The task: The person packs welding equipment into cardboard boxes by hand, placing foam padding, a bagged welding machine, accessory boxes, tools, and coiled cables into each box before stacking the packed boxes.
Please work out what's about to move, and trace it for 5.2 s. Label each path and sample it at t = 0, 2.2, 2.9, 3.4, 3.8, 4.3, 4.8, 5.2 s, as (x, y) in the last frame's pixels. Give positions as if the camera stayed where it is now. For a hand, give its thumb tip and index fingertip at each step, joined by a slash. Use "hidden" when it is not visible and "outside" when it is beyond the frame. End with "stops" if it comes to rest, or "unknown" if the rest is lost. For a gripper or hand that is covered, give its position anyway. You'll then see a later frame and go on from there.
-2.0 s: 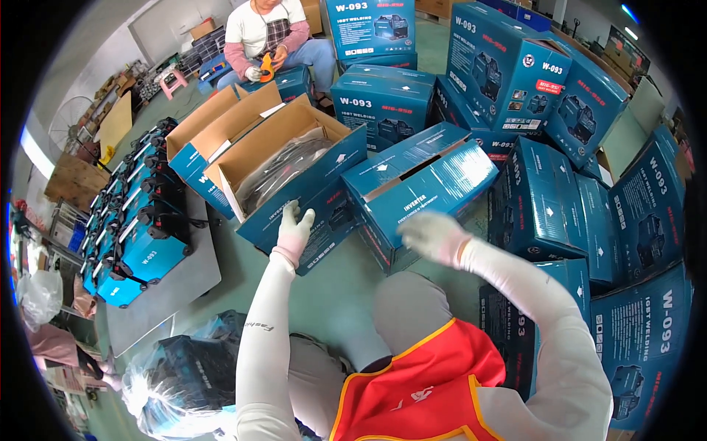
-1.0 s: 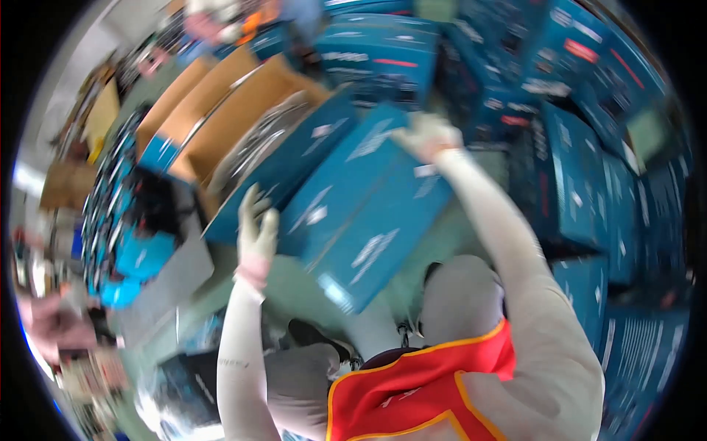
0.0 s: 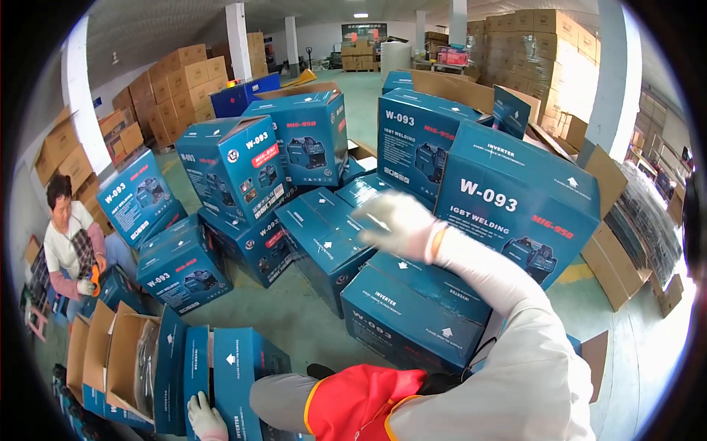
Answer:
teal welder carton with foam lining: (234, 380) (216, 388) stops
teal W-093 carton with raised end flap: (514, 209) (274, 168) (287, 202) (292, 207) (280, 223) (286, 233) (231, 237) (281, 214)
left hand: (213, 413)/(198, 394) (279, 275)/(287, 253) (227, 303)/(244, 275) (242, 307)/(250, 291) (235, 316)/(249, 300) (253, 320)/(266, 303) (267, 316)/(273, 301) (277, 310)/(283, 306)
right hand: (368, 229)/(363, 214) outside (282, 91)/(281, 91) (374, 111)/(386, 90) (368, 91)/(355, 100) (334, 113)/(336, 110) (238, 76)/(239, 85) (275, 91)/(278, 104)

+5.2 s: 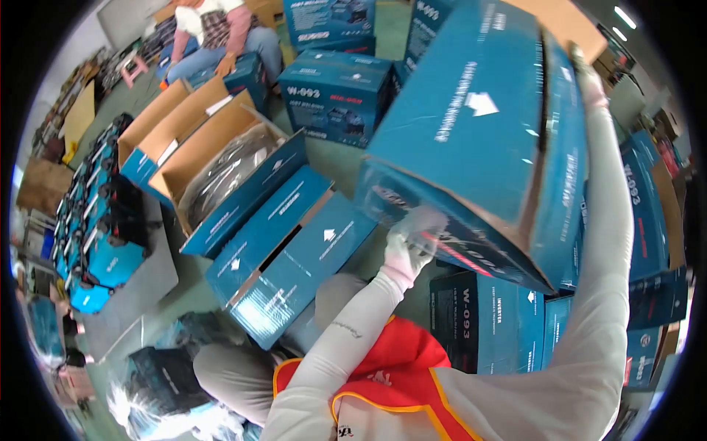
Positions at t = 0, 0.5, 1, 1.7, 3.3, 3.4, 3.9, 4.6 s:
teal welder carton with foam lining: (289, 259) (289, 259) (289, 259) (289, 259) (269, 268) (251, 279) (266, 260) (268, 265)
teal W-093 carton with raised end flap: (481, 149) (457, 160) (414, 143) (440, 141) (546, 185) stops
left hand: (397, 224)/(405, 223) (422, 245)/(413, 238) (413, 252)/(412, 242) (396, 224)/(404, 215) (251, 312)/(252, 310) (239, 301)/(241, 300) (246, 293)/(224, 291) (269, 330)/(221, 306)
right hand: (557, 41)/(543, 50) (534, 34)/(529, 34) (504, 29)/(503, 30) (553, 58)/(557, 49) (356, 269)/(360, 248) (309, 273)/(312, 252) (306, 279)/(274, 258) (304, 285)/(265, 277)

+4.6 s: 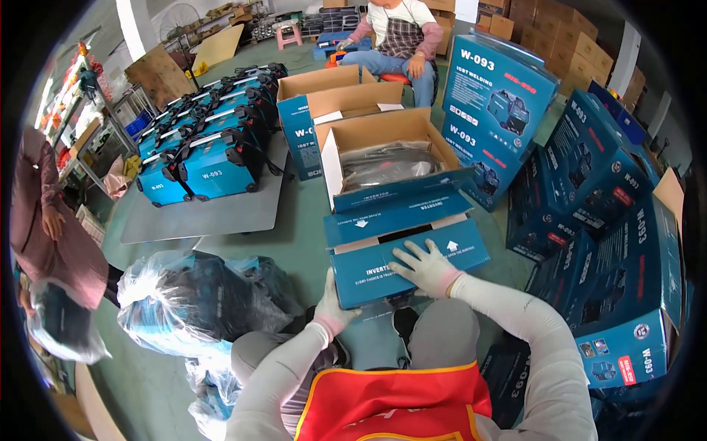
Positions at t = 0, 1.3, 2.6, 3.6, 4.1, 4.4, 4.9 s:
teal welder carton with foam lining: (405, 254) (399, 256) (406, 268) (397, 286) (400, 298) (397, 273) (391, 274)
coiled cables in clear plastic bags: hidden (394, 260) (394, 260) (394, 260) (394, 260) (394, 260) (373, 275)
white foam padding sheet: hidden (409, 256) (409, 256) (398, 291) (404, 304) (401, 293) (386, 298)
left hand: (358, 311)/(330, 265) (368, 296)/(354, 286) (329, 282)/(318, 260) (375, 324)/(376, 286) (367, 367)/(383, 314) (366, 330)/(377, 303) (373, 329)/(383, 310)
right hand: (418, 290)/(392, 263) (427, 270)/(426, 265) (475, 267)/(494, 240) (411, 315)/(411, 302) (436, 371)/(416, 322) (426, 333)/(416, 299) (402, 280)/(404, 273)

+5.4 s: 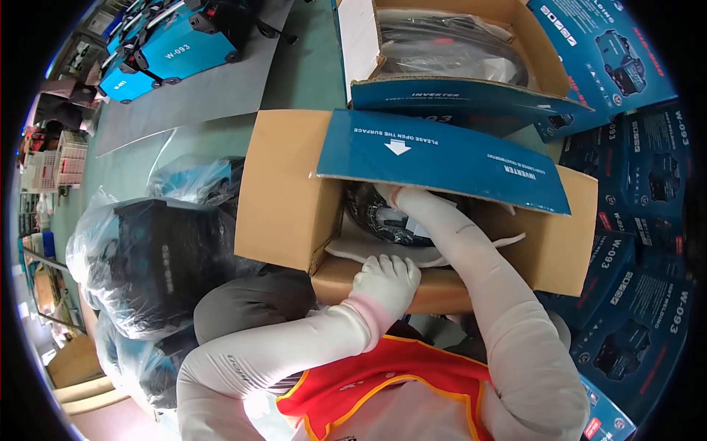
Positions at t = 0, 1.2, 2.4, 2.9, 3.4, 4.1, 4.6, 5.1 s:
teal welder carton with foam lining: (414, 215) (446, 217) (526, 308) stops
teal W-093 carton with raised end flap: (624, 342) (624, 342) (624, 342) (624, 342) (624, 342) (623, 345) (603, 358) (613, 420)
coiled cables in clear plastic bags: (381, 215) (478, 232) hidden hidden hidden (641, 362) (613, 342) (614, 348)
left hand: (398, 276)/(401, 262) (389, 295)/(401, 267) (556, 351)/(583, 328) (546, 424)/(571, 411) (612, 306)/(627, 255) (592, 291)/(605, 280) (576, 252)/(591, 244) (564, 276)/(573, 278)
right hand: (380, 188)/(377, 174) (425, 223)/(419, 216) unknown

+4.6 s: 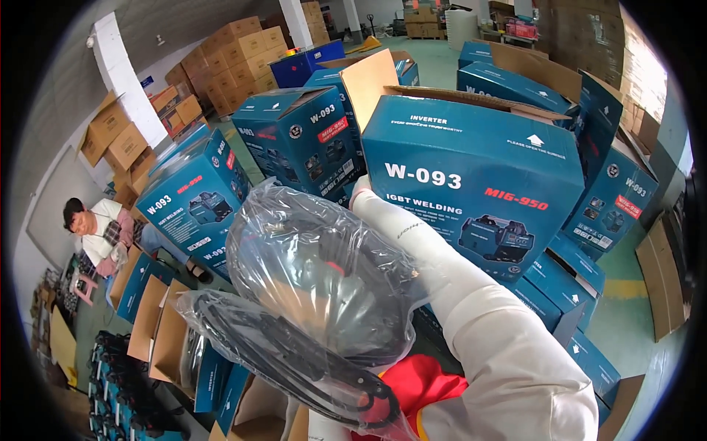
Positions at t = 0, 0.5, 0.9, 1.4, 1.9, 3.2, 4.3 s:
teal W-093 carton with raised end flap: (470, 187) (487, 186) (485, 178) (445, 153) (414, 136) (419, 143) (419, 143)
coiled cables in clear plastic bags: (309, 309) (318, 284) (347, 274) (367, 288) (383, 289) (454, 266) (464, 235)
left hand: (274, 328)/(285, 302) (310, 320)/(328, 300) (319, 312)/(341, 284) (348, 313)/(358, 289) (368, 323)/(367, 297) (470, 318)/(468, 322) (478, 300)/(458, 283)
right hand: (363, 206)/(364, 200) (484, 275)/(492, 272) (540, 223)/(578, 184) (425, 194)/(435, 135) (489, 181)/(494, 158) (470, 222)/(463, 208) (494, 221)/(500, 215)

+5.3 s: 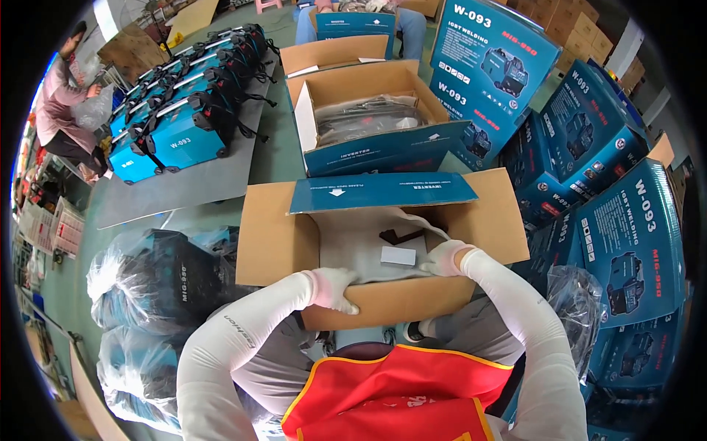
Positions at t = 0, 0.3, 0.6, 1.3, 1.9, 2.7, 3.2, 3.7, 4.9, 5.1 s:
teal welder carton with foam lining: (381, 243) (382, 246) (380, 253) (371, 237) (399, 239) (397, 236) (383, 242) (373, 239) (394, 241) (383, 240)
small white accessory box: (398, 257) (398, 257) (398, 257) (398, 257) (414, 243) (579, 329) stops
small black hand tool: (400, 235) (400, 235) (391, 235) (374, 236) (422, 220) hidden hidden hidden hidden hidden
white foam padding sheet: (370, 245) (374, 256) (377, 253) (377, 253) (377, 253) (377, 253) (377, 249) (372, 267) (385, 239) (370, 238)
left hand: (353, 310)/(358, 271) (355, 319)/(361, 293) (357, 327)/(364, 301) (353, 315)/(363, 288) (352, 311)/(360, 283) (345, 307)/(371, 278) (354, 311)/(376, 282) (357, 317)/(379, 288) (357, 305)/(367, 277) (362, 309)/(367, 285)
right hand: (422, 268)/(431, 265) (421, 272)/(422, 260) (406, 259)/(407, 243) (383, 246)/(384, 234) (438, 249)/(435, 210) (596, 322)/(598, 330) (438, 234)/(435, 233) (428, 237)/(429, 235) (594, 295)/(594, 291) (424, 276)/(416, 259)

